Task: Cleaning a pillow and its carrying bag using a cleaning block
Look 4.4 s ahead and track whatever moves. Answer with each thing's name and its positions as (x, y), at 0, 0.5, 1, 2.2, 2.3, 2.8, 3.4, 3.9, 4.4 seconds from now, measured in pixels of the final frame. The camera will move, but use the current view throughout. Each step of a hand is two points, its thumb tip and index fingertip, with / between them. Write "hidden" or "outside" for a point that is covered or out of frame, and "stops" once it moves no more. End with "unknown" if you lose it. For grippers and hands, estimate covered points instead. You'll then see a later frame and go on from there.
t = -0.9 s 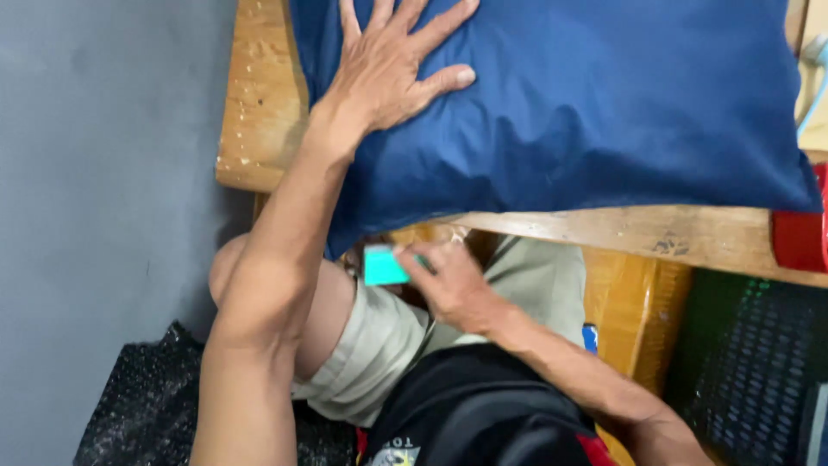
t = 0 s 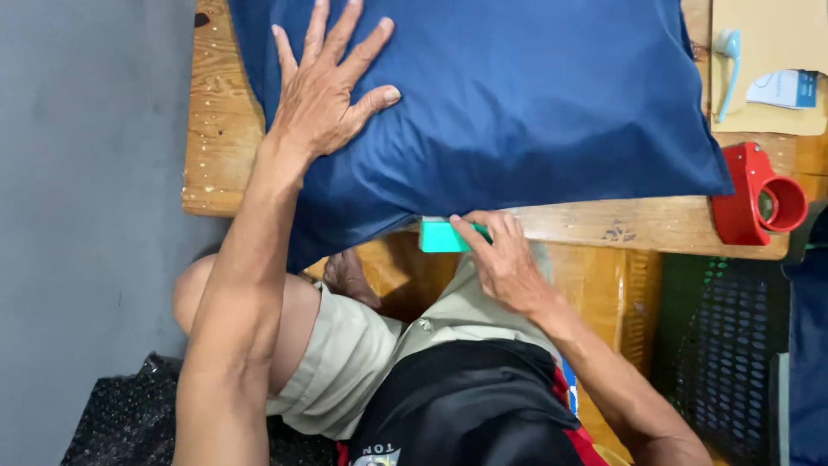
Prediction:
turquoise cleaning block: (449, 236) (436, 72) (539, 2) (263, 39) (224, 13) (464, 34) (394, 48) (314, 93) (489, 106)
left hand: (398, 93)/(390, 24) (454, 61)/(423, 40) (545, 12)/outside (265, 34)/(254, 38) (227, 17)/outside (466, 48)/(433, 7) (429, 69)/(347, 24) (336, 105)/(278, 69) (510, 140)/(481, 128)
right hand: (481, 247)/(456, 219) (457, 149)/(460, 89) outside outside outside (618, 2)/outside stops

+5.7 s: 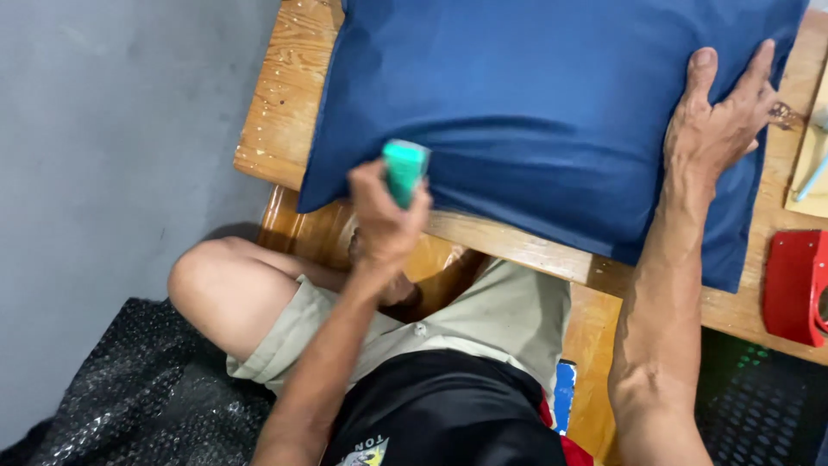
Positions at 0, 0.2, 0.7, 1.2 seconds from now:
turquoise cleaning block: (405, 172) (335, 162) (282, 154) (322, 159)
left hand: (419, 185)/(385, 163) (344, 162)/(313, 151) (273, 147)/(243, 127) (329, 160)/(302, 140)

